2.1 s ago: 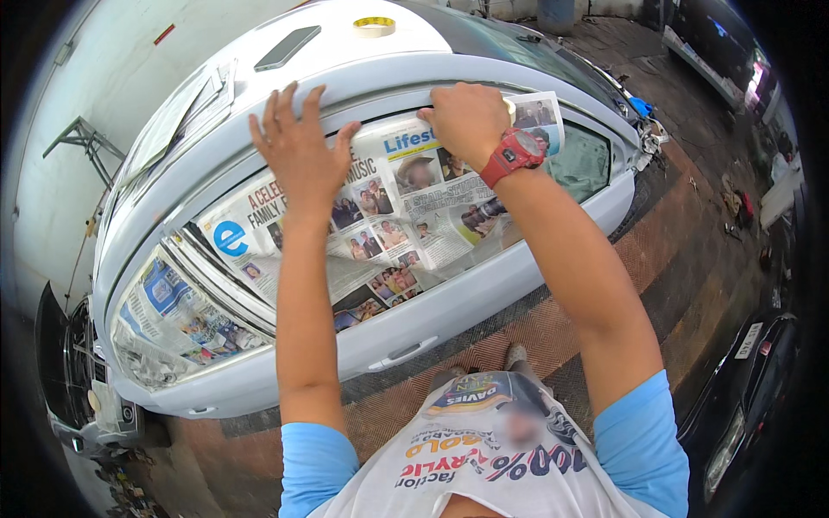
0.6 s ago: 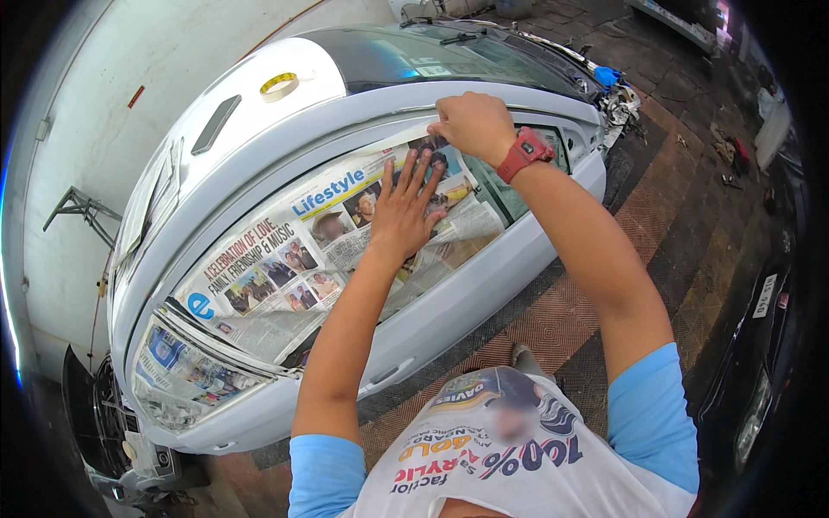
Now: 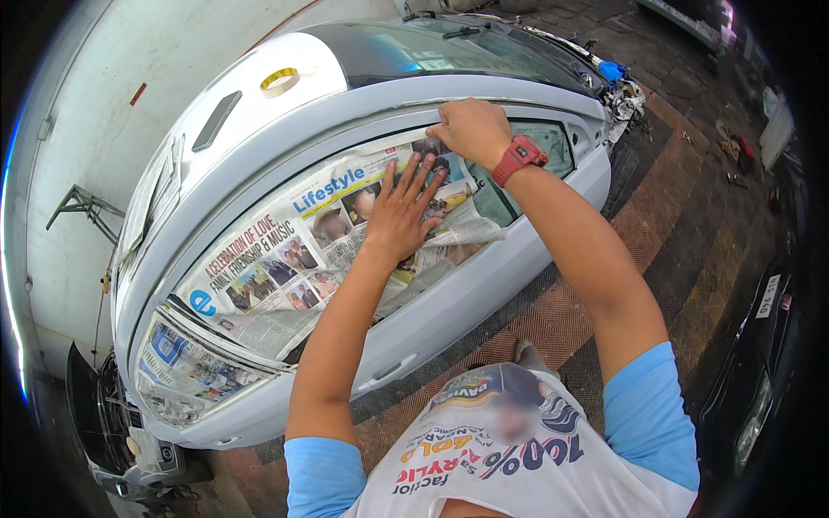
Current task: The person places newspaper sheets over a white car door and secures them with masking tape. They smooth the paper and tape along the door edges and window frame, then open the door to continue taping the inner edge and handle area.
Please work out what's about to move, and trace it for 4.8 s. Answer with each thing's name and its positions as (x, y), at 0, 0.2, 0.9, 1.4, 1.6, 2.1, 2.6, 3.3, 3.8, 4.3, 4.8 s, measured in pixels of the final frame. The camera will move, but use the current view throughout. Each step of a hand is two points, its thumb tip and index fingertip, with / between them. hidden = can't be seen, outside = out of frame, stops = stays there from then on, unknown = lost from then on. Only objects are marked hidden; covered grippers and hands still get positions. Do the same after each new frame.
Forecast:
masking tape roll: hidden hidden hidden hidden hidden hidden hidden hidden hidden (564, 183) (554, 230)
Lifestyle newspaper sheet: (324, 236) (324, 236) (323, 238) (322, 240) (322, 238) (322, 239) (319, 232) (313, 233) (320, 231) (318, 237) (332, 252)
right hand: (430, 132)/(451, 128) (428, 131)/(448, 127) (433, 134)/(451, 130) (436, 134)/(464, 128) (428, 133)/(457, 130) (425, 132)/(449, 130) (423, 132)/(446, 129) (463, 124)/(469, 122) (458, 128)/(466, 125) (553, 172)/(549, 180) (529, 248)/(531, 226)

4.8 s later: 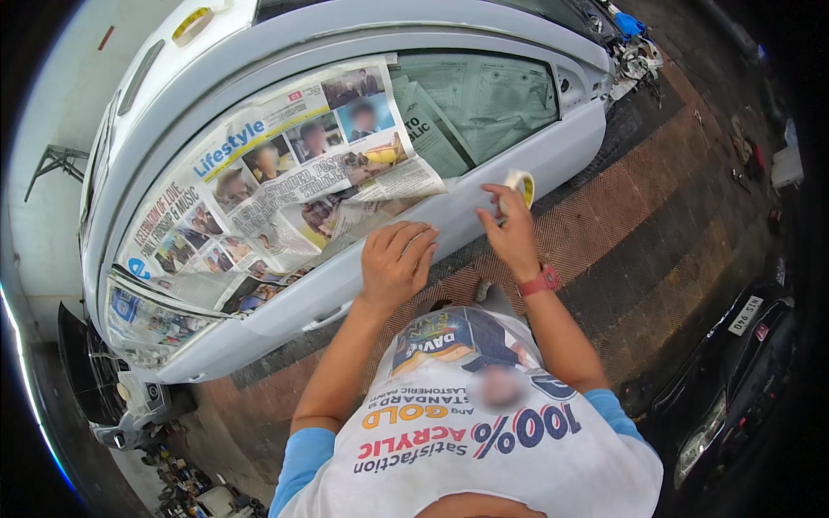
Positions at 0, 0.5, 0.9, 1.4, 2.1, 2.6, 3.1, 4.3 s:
masking tape roll: (518, 190) (497, 154) (473, 182) (488, 179) (332, 274) (194, 262) (198, 255) (222, 268)
Lifestyle newspaper sheet: (253, 194) (253, 194) (253, 194) (253, 194) (253, 194) (223, 214) (218, 217) (206, 238)
left hand: (430, 251)/(434, 229) (429, 239)/(428, 205) (429, 239)/(425, 211) (387, 252)/(370, 229) (301, 298)/(279, 282) (291, 298)/(262, 285) (295, 299)/(270, 283) (289, 309)/(264, 291)
right hand: (484, 206)/(490, 180) (457, 178)/(462, 171) (442, 220)/(441, 198) (447, 203)/(446, 179) (324, 307)/(304, 288) (217, 292)/(190, 282) (221, 279)/(193, 273) (234, 290)/(191, 277)

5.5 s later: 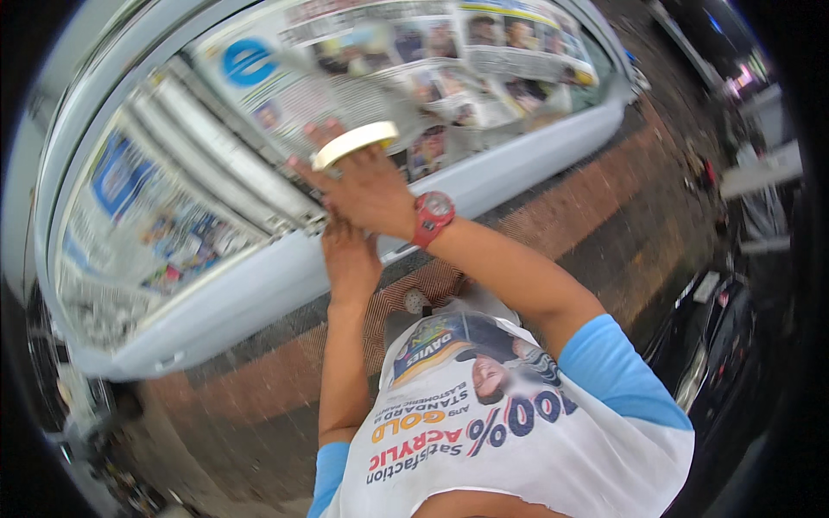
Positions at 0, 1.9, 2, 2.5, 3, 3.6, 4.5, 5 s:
masking tape roll: (355, 144) (553, 129) (563, 129) (582, 130) (585, 181) (617, 163) (590, 184) (590, 147)
Lifestyle newspaper sheet: (447, 65) (430, 50) (425, 51) (452, 50) (452, 50) (452, 50) (452, 50) (466, 51)
short strip of masking tape: hidden hidden hidden hidden (565, 177) (596, 169) (571, 179) (573, 133)
left hand: (373, 236)/(356, 205) (515, 98)/(536, 70) (513, 102)/(532, 74) (587, 119)/(577, 110) (552, 148)/(546, 148) (577, 172)/(577, 169) (520, 167)/(531, 138) (551, 92)/(557, 72)
right hand: (329, 197)/(290, 163) (525, 133)/(538, 108) (542, 129)/(555, 108) (585, 142)/(580, 109) (580, 200)/(577, 195) (599, 175)/(599, 165) (576, 190)/(576, 195) (576, 144)/(573, 150)

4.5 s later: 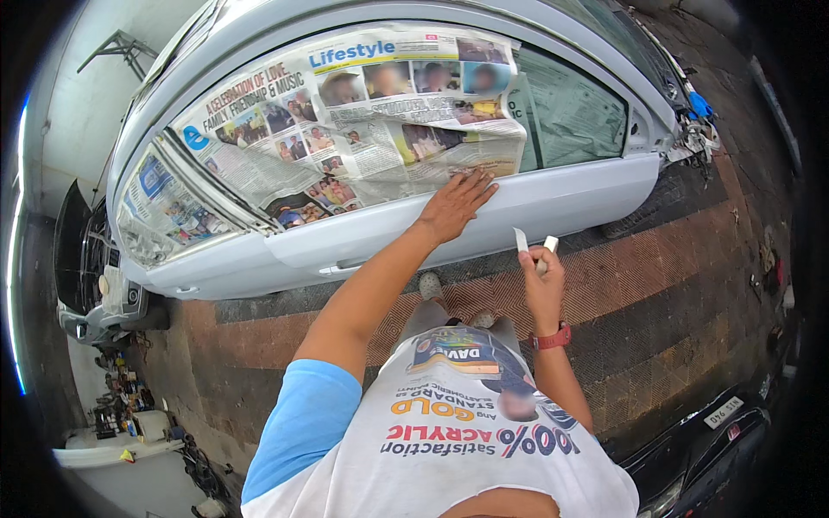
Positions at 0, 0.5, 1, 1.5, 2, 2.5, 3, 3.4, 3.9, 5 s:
masking tape roll: (547, 253) (549, 206) (532, 165) (521, 166) (557, 136) (565, 111) (589, 158) (469, 61) (476, 62) (478, 59)
Lifestyle newspaper sheet: (324, 114) (329, 111) (323, 106) (322, 102) (318, 103) (318, 106) (319, 96) stops
short strip of masking tape: (521, 241) (525, 187) (507, 148) (497, 143) (516, 101) (514, 81) (556, 132) (393, 90) (389, 84) hidden
left hand: (476, 216)/(493, 186) (488, 135)/(493, 110) (489, 103)/(497, 95) (484, 83)/(493, 71) (478, 109)/(499, 86) (492, 107)/(511, 74) (434, 100)/(426, 64) (366, 104)/(363, 89) (357, 89)/(347, 78) (383, 141)/(361, 91)
right hand: (522, 255)/(524, 261) (523, 200)/(525, 208) (500, 162)/(509, 156) (490, 166)/(504, 151) (517, 111)/(522, 118) (512, 81)/(525, 99) (551, 131)/(561, 133) (423, 90)/(425, 74) (421, 83)/(433, 77) (432, 82)/(436, 70)

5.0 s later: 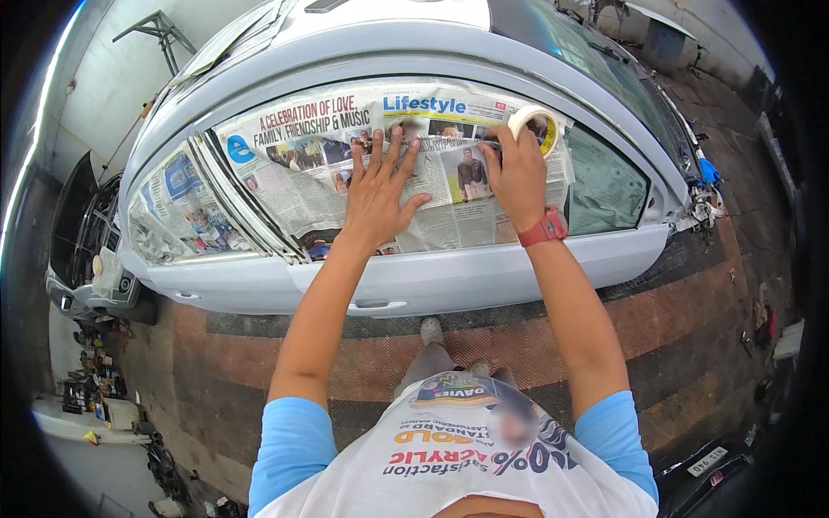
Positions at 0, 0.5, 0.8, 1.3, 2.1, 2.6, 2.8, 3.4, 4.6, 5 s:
masking tape roll: (532, 131) (467, 250) (545, 182) (544, 167) (541, 145) (502, 283) (464, 305) (346, 298) (306, 257) (305, 259)
left hand: (428, 194)/(416, 141) (451, 250)/(445, 244) (392, 157)/(383, 163) (389, 131)/(364, 131) (507, 177)/(503, 130) (498, 273)/(495, 252) (460, 302)/(454, 291) (222, 196)/(221, 195) (227, 128)/(224, 113) (218, 161)/(225, 151)
right hand: (486, 146)/(492, 135) (458, 278)/(450, 220) (527, 186)/(531, 185) (509, 142)/(518, 137) (511, 150)/(514, 151) (501, 294)/(523, 248) (458, 320)/(472, 272) (334, 289)/(339, 291) (305, 239)/(309, 254) (301, 240)/(305, 252)

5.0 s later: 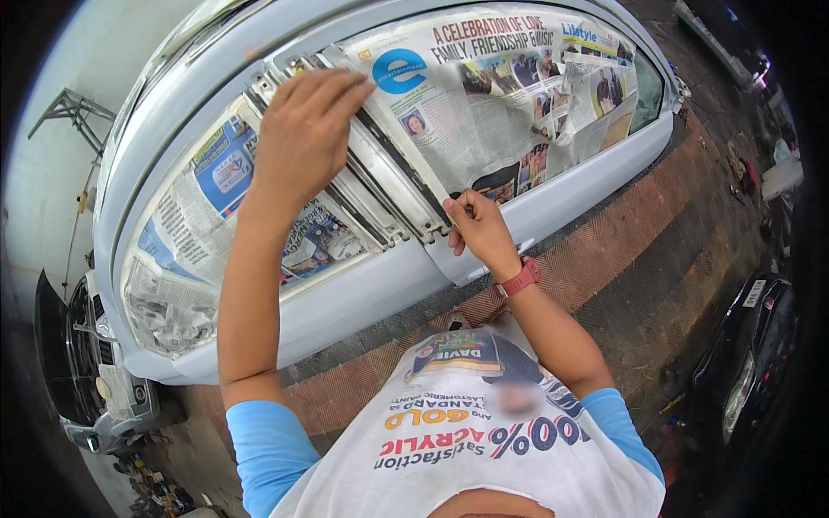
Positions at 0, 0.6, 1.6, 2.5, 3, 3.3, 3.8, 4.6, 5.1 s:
masking tape roll: (459, 223) (488, 217) (475, 203) (488, 254) (479, 255) (482, 251) (483, 247) (479, 277) (517, 248)
left hand: (338, 104)/(366, 79) (341, 122)/(381, 100) (381, 184)/(424, 160) (415, 217)/(443, 188) (412, 216)/(440, 187) (418, 217)/(437, 187) (429, 232)/(451, 205) (423, 243)/(455, 213) (417, 241)/(454, 214)
right hand: (446, 202)/(451, 217) (475, 227)/(467, 203) (461, 208)/(444, 190) (479, 237)/(473, 233) (457, 217)/(465, 237) (457, 214)/(466, 232) (457, 212)/(467, 230) (474, 247)/(470, 257) (504, 240)/(507, 233)

